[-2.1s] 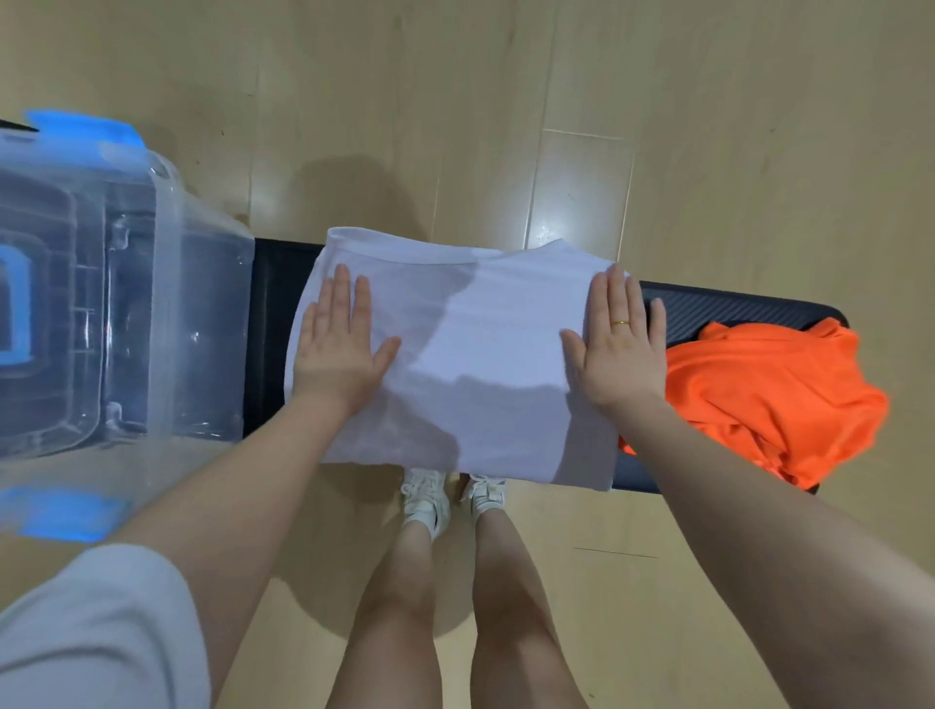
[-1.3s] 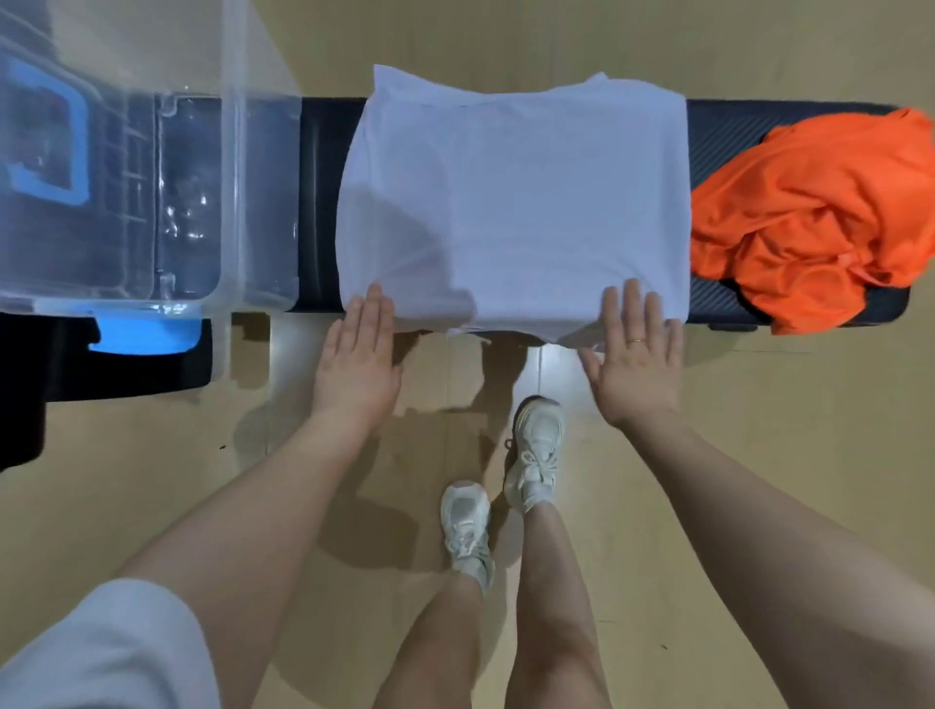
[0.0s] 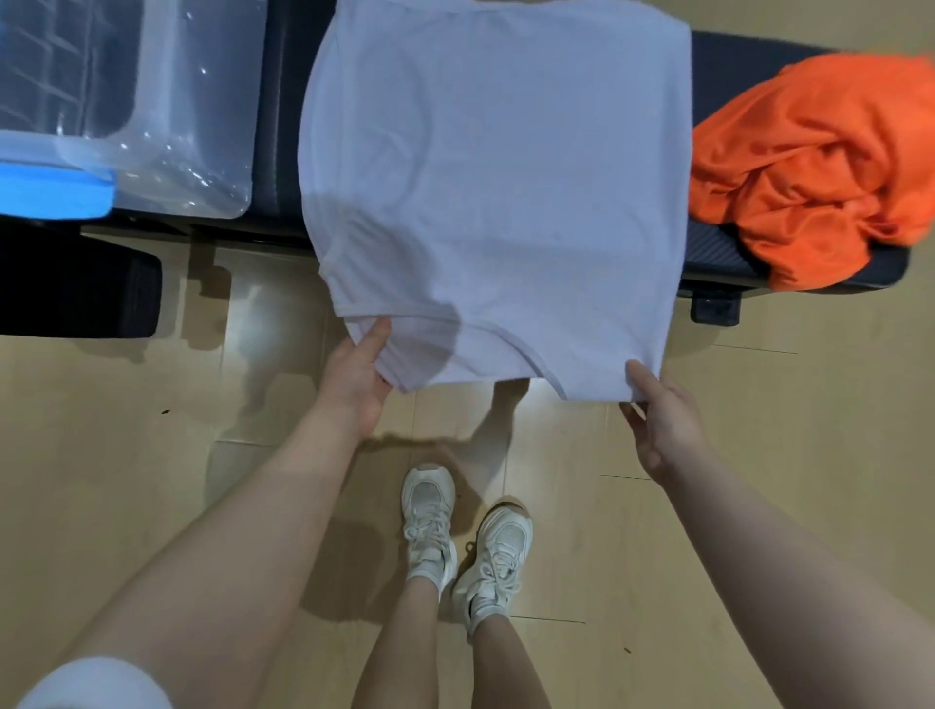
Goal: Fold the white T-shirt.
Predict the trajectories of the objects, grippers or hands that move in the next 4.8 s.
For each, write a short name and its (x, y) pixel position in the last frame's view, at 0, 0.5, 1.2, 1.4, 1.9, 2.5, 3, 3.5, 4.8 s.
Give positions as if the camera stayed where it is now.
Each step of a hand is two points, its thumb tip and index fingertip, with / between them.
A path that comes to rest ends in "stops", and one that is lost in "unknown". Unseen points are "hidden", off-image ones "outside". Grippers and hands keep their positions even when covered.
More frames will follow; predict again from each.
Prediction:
white T-shirt: (500, 197) (504, 164) (502, 145) (502, 131) (497, 132) (499, 128) (496, 131) (496, 131) (503, 96)
left hand: (387, 320)/(396, 316) (372, 250)/(372, 277) (421, 142)/(416, 111) (404, 83)/(400, 113) (404, 64)/(397, 89) (374, 237)/(409, 190) (467, 153)/(466, 100) (447, 141)/(407, 65) outside
right hand: (627, 364)/(626, 365) (699, 294)/(707, 298) (654, 152)/(663, 133) (671, 124)/(671, 127) (660, 101)/(655, 118) (615, 249)/(611, 230) (479, 187)/(485, 140) (609, 183)/(630, 138) outside

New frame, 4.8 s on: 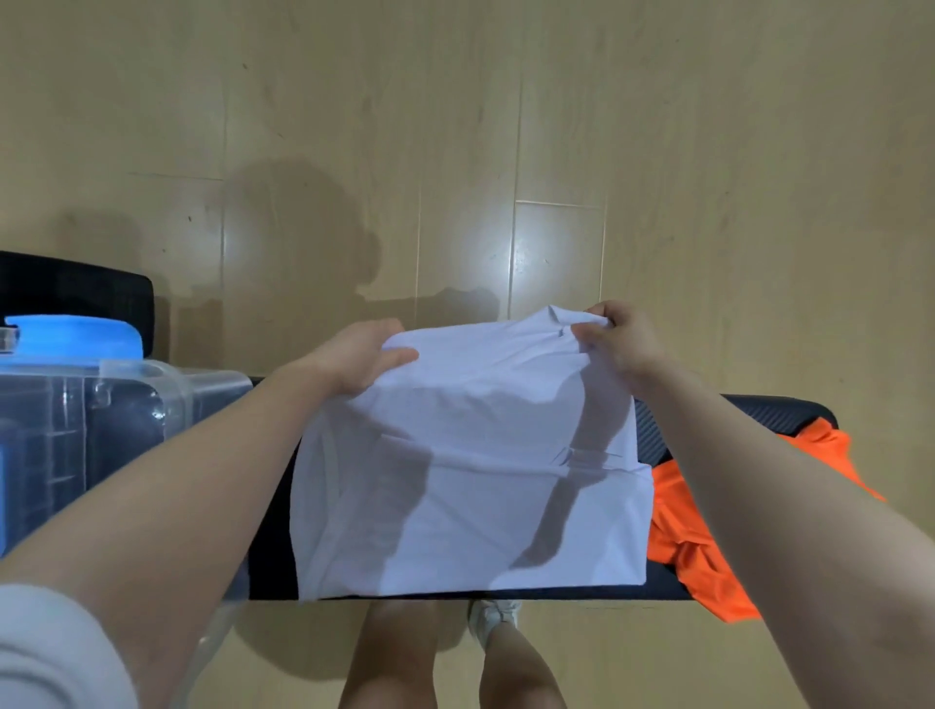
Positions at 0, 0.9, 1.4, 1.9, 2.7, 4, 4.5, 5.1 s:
white T-shirt: (473, 460) (475, 492) (471, 489) (471, 489) (464, 492) (533, 490) stops
left hand: (416, 352)/(399, 357) (364, 511)/(376, 498) (452, 469)/(442, 410) (436, 474)/(402, 391) (360, 464)/(309, 466) (513, 506)/(487, 437) (524, 511)/(507, 438) (518, 534)/(503, 437)
right hand: (578, 331)/(585, 335) (624, 518)/(609, 498) (481, 464)/(485, 414) (583, 453)/(613, 403) (469, 503)/(477, 439) (523, 508)/(534, 451) (610, 496)/(635, 448) (606, 473)/(629, 462)

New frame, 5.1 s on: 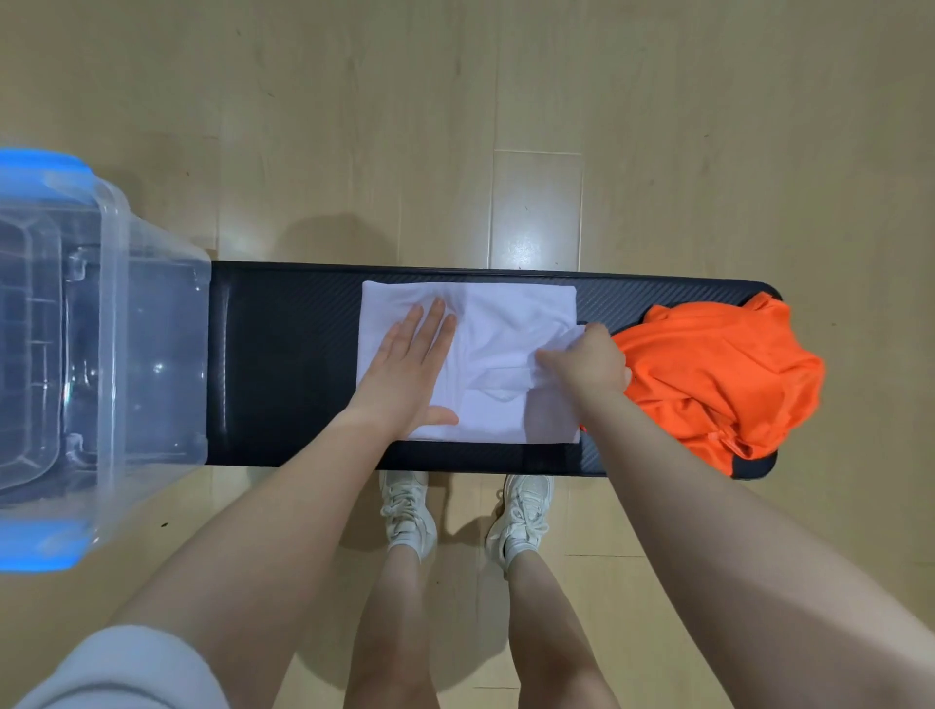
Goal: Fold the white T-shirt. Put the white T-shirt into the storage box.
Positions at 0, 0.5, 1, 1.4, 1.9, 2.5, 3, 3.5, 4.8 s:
white T-shirt: (472, 363) (457, 362) (402, 357) (405, 358) (405, 358) (413, 364) (298, 405) outside (75, 320)
left hand: (461, 406)/(443, 308) (465, 372)/(449, 303) (377, 348)/(374, 320) (374, 375)/(368, 326) (347, 386)/(365, 330) (374, 358)/(366, 357) (238, 401)/(258, 376) outside outside
right hand: (547, 349)/(572, 342) (511, 351)/(520, 342) (410, 368)/(392, 344) (391, 385)/(409, 337) (375, 322)/(377, 276) (430, 354)/(459, 321) (290, 405)/(320, 354) outside (175, 338)/(158, 308)

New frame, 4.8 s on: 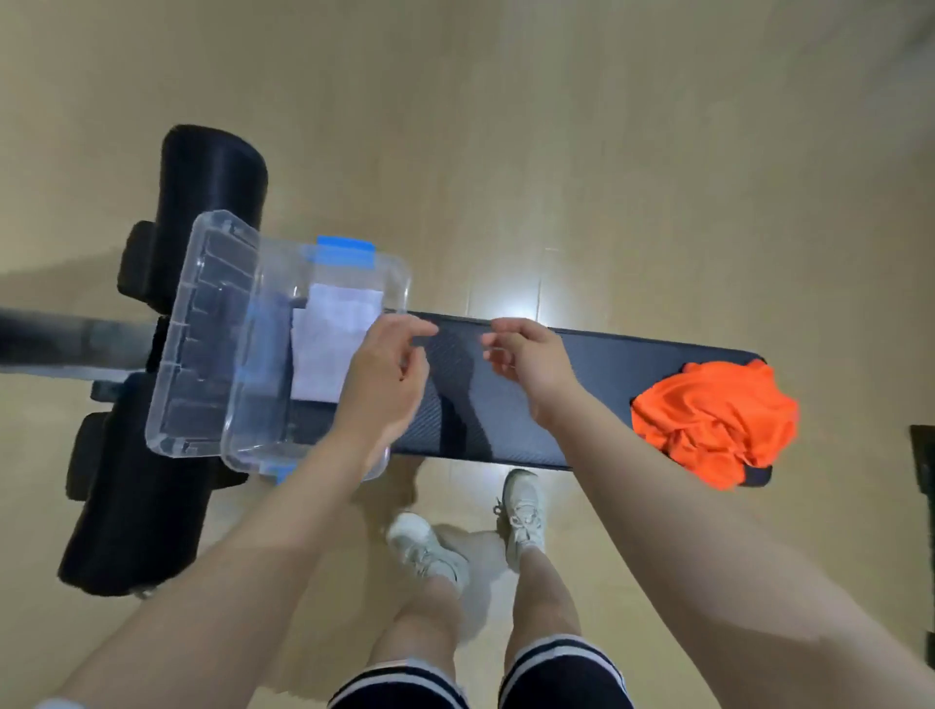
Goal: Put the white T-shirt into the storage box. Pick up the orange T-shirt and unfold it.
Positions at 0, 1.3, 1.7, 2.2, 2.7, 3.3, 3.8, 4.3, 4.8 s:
orange T-shirt: (716, 418) (753, 430) outside outside outside outside outside outside outside
left hand: (413, 347)/(437, 330) (698, 460)/(700, 444) outside outside unknown
right hand: (492, 345)/(488, 329) (773, 424)/(770, 415) outside outside unknown

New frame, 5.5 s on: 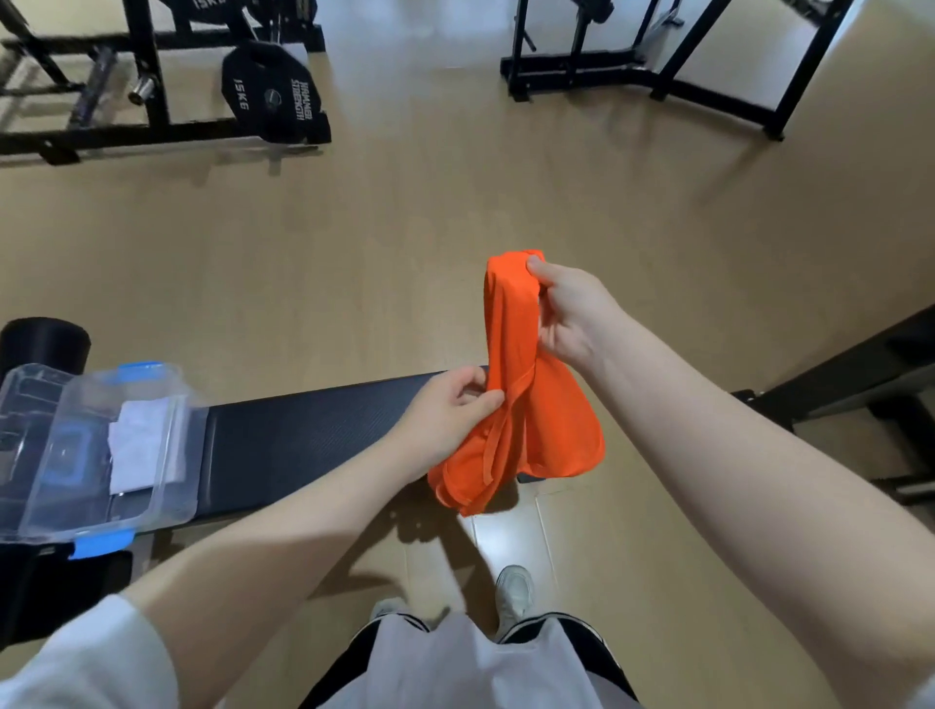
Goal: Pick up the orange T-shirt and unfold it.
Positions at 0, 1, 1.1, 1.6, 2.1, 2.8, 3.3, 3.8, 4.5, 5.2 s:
orange T-shirt: (514, 395) (526, 389) (518, 411) outside outside (669, 477) (699, 375) (752, 358) (749, 379) (752, 317)
left hand: (502, 392)/(497, 399) (465, 303)/(472, 302) (445, 315)/(445, 313) (363, 610)/(373, 608) outside/(543, 708) (546, 508)/(536, 528) (619, 366)/(634, 367) (707, 319)/(694, 292) (709, 326)/(714, 323) (733, 289)/(716, 302)
right hand: (523, 264)/(521, 271) (516, 391)/(516, 371) (545, 382)/(529, 370) (566, 552)/(580, 560) (540, 686)/(569, 701) (681, 332)/(660, 311) (676, 296)/(694, 306) (688, 303)/(711, 318) (676, 325)/(686, 326) (667, 227)/(657, 213)

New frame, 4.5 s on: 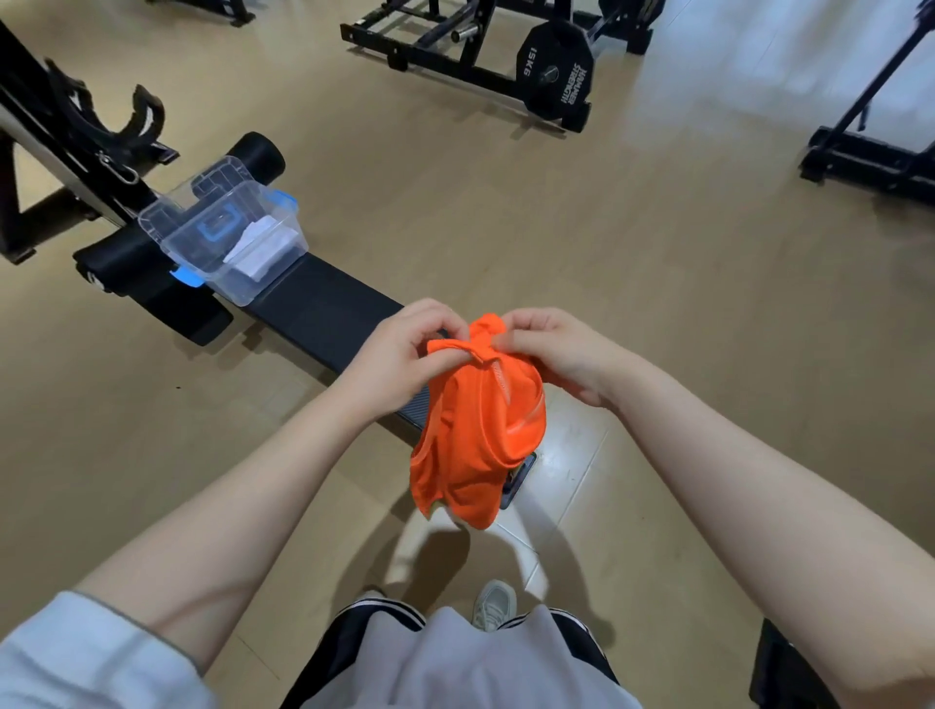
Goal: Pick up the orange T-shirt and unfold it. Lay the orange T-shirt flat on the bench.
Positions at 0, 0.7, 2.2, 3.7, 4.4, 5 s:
orange T-shirt: (478, 424) (530, 378) (345, 319) (379, 324) (385, 349) (403, 363)
left hand: (477, 351)/(472, 346) (499, 323)/(486, 328) (257, 320)/(244, 320) (420, 367)/(418, 344) (415, 423)/(401, 437) (428, 450)/(457, 459)
right hand: (487, 348)/(482, 348) (597, 281)/(594, 261) (337, 260)/(337, 255) (475, 341)/(477, 352) (458, 360)/(462, 352) (510, 368)/(514, 389)

